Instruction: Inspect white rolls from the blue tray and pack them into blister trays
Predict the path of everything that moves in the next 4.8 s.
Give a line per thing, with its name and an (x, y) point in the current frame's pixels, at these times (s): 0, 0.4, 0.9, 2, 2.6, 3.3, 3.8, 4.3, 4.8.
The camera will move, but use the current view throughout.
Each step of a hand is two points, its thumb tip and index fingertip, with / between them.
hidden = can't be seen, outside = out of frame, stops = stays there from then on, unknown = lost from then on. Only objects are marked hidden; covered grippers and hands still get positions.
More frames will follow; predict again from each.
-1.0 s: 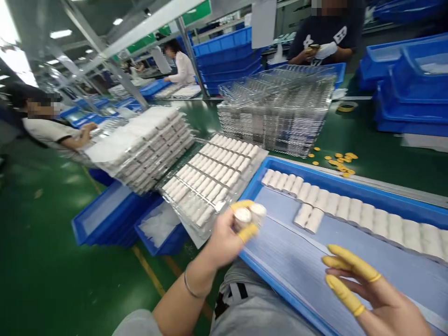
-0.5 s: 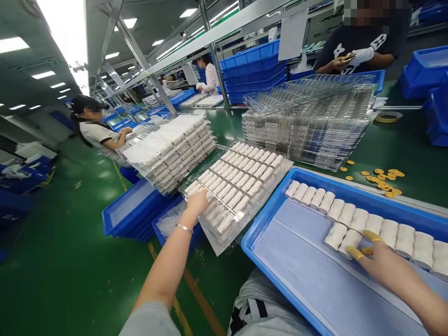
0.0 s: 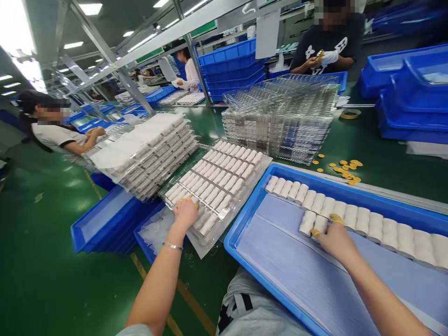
white roll: (307, 222) (309, 226) (309, 235) (352, 307) (366, 327) (380, 330) (375, 322) (377, 334) (377, 334)
white roll: (320, 226) (320, 221) (320, 235) (369, 299) (382, 313) outside outside outside outside
left hand: (197, 207)/(193, 201) (216, 203)/(212, 194) (307, 268)/(295, 230) (359, 328)/(343, 265) outside/(351, 267) (360, 322)/(358, 267) (359, 315)/(358, 265) (360, 332)/(351, 267) (365, 332)/(354, 269)
right hand: (313, 224)/(318, 219) (314, 222)/(318, 219) (309, 234)/(311, 228) (365, 300)/(341, 265) (381, 316)/(358, 266) outside/(377, 278) outside/(375, 273) outside/(388, 279) outside/(392, 286)

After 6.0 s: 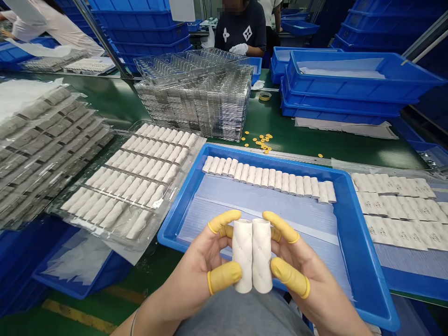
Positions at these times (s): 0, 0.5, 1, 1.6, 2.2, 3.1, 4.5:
white roll: (242, 256) (239, 251) (243, 254) (236, 250) (239, 243) (244, 262) (241, 253)
white roll: (262, 256) (259, 253) (268, 261) (271, 262) (262, 242) (263, 262) (261, 257)
left hand: (239, 262)/(238, 216) (236, 256)/(237, 214) (243, 267)/(250, 241) (242, 260)/(246, 244) (241, 245)/(236, 225) (243, 276)/(238, 219) (233, 254)/(233, 212)
right hand: (274, 256)/(265, 215) (271, 253)/(262, 216) (260, 263)/(256, 242) (266, 263)/(268, 249) (263, 252)/(270, 237) (275, 270)/(268, 222) (277, 256)/(268, 217)

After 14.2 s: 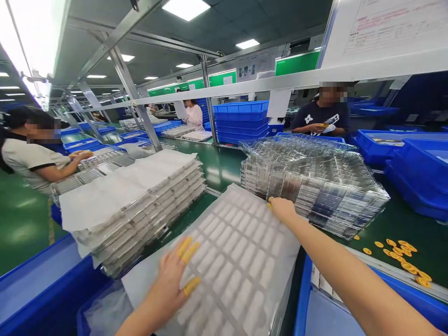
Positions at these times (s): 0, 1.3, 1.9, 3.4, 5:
translucent white sheet: (227, 261) (229, 280) (279, 258) stops
clear plastic blister tray: (308, 159) (308, 159) (296, 158) (207, 286) (220, 270)
left hand: (193, 274)/(195, 248) outside/(215, 301) (298, 172)/(297, 164) outside unknown
right hand: (270, 209)/(271, 204) (260, 216)/(260, 207) (423, 318)/(404, 271) (265, 279)/(264, 273) unknown

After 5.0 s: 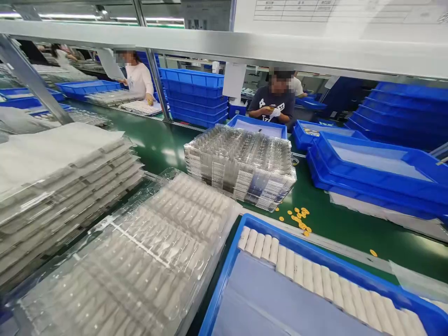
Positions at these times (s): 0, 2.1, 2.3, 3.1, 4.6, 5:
white roll: (251, 242) (248, 288) outside outside hidden hidden

